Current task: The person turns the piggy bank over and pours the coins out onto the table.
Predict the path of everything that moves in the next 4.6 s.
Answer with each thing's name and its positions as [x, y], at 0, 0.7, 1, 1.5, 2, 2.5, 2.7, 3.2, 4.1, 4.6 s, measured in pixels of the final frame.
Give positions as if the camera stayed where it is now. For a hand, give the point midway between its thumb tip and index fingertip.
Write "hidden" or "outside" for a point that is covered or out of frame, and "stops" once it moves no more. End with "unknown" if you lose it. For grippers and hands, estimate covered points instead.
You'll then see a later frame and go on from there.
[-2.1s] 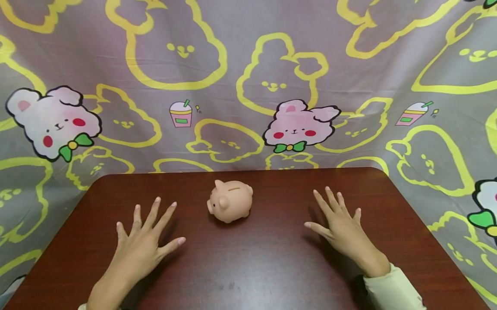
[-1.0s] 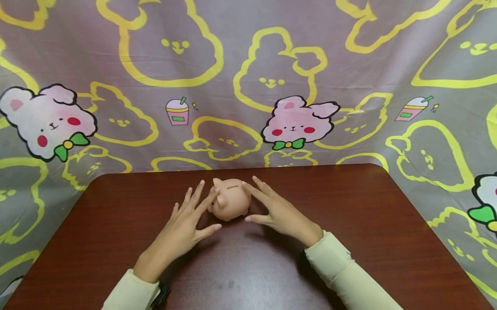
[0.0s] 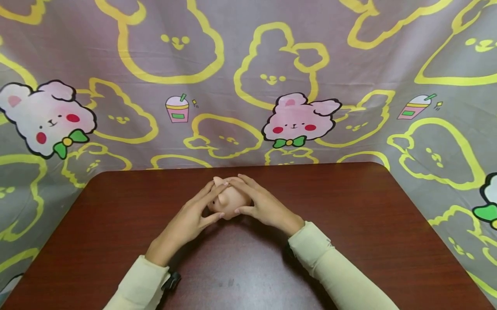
left hand: [224, 200] [224, 200] [221, 194] [217, 189] [217, 186] [230, 198] [233, 201] [231, 198] [226, 188] [233, 199]
right hand: [231, 197] [231, 197] [231, 193] [230, 197] [232, 197] [237, 185] [239, 184] [240, 183] [239, 195] [247, 185]

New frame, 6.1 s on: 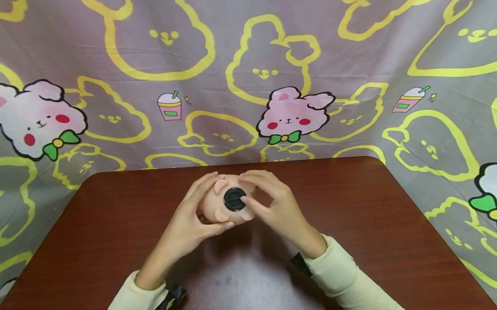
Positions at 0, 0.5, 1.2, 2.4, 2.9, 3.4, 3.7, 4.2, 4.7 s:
round black stopper: [235, 199] [235, 200] [238, 204] [241, 209] [241, 209] [241, 210] [246, 209] [260, 208] [284, 198]
left hand: [227, 200] [228, 201] [231, 205] [235, 210] stops
right hand: [239, 190] [236, 201] [237, 205] [240, 214] [240, 213] [240, 214] [243, 215] [260, 210] [285, 200]

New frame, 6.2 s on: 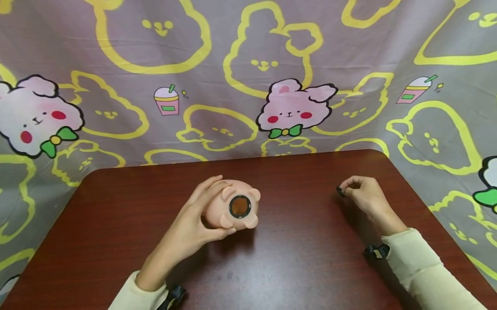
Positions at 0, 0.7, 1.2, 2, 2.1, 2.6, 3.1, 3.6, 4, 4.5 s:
pink piggy bank: [231, 205] [232, 204] [232, 205] [233, 205] [233, 205] [235, 206] [241, 201] [246, 196] [247, 191] [247, 188]
left hand: [233, 208] [234, 207] [233, 207] [235, 208] [235, 208] [237, 212] [243, 208] [246, 204] [242, 196] [234, 181]
right hand: [342, 190] [344, 193] [345, 194] [334, 188] [324, 188] [285, 193] [262, 184] [255, 182] [259, 178] [255, 181]

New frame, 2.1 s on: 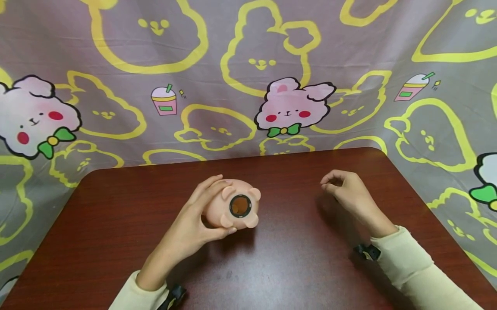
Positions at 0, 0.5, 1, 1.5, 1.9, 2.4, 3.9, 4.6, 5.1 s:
pink piggy bank: [231, 204] [234, 205] [240, 200] [244, 195] [246, 190] [246, 187] [247, 183] [248, 180] [247, 179]
left hand: [233, 207] [235, 211] [241, 207] [244, 203] [241, 195] [232, 180] [246, 191] [243, 187] [241, 182]
right hand: [323, 186] [284, 191] [260, 183] [254, 181] [258, 177] [254, 180] [253, 180] [253, 176] [250, 175]

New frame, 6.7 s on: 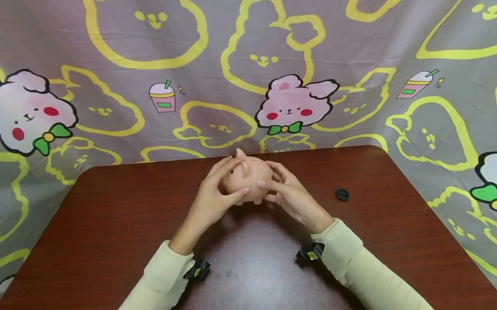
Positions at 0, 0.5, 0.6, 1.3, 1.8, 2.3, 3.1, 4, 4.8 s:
left hand: [245, 175] [250, 184] [251, 184] [245, 176] [245, 176] [245, 176] [246, 177] [243, 172] [249, 184]

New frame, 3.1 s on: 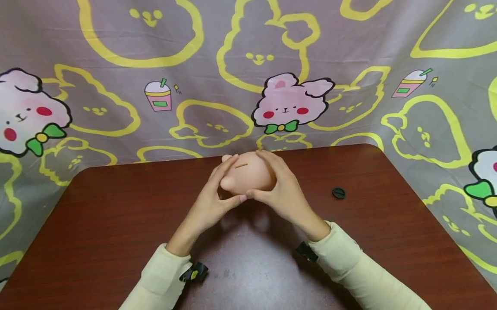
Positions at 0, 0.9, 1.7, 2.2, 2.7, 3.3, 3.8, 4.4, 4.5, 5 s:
left hand: [242, 177] [239, 172] [245, 183] [245, 188] [244, 186] [240, 188] [237, 179] [238, 174] [238, 174] [241, 178]
right hand: [251, 172] [259, 170] [252, 178] [252, 184] [253, 185] [251, 188] [256, 175] [259, 172] [258, 172] [254, 174]

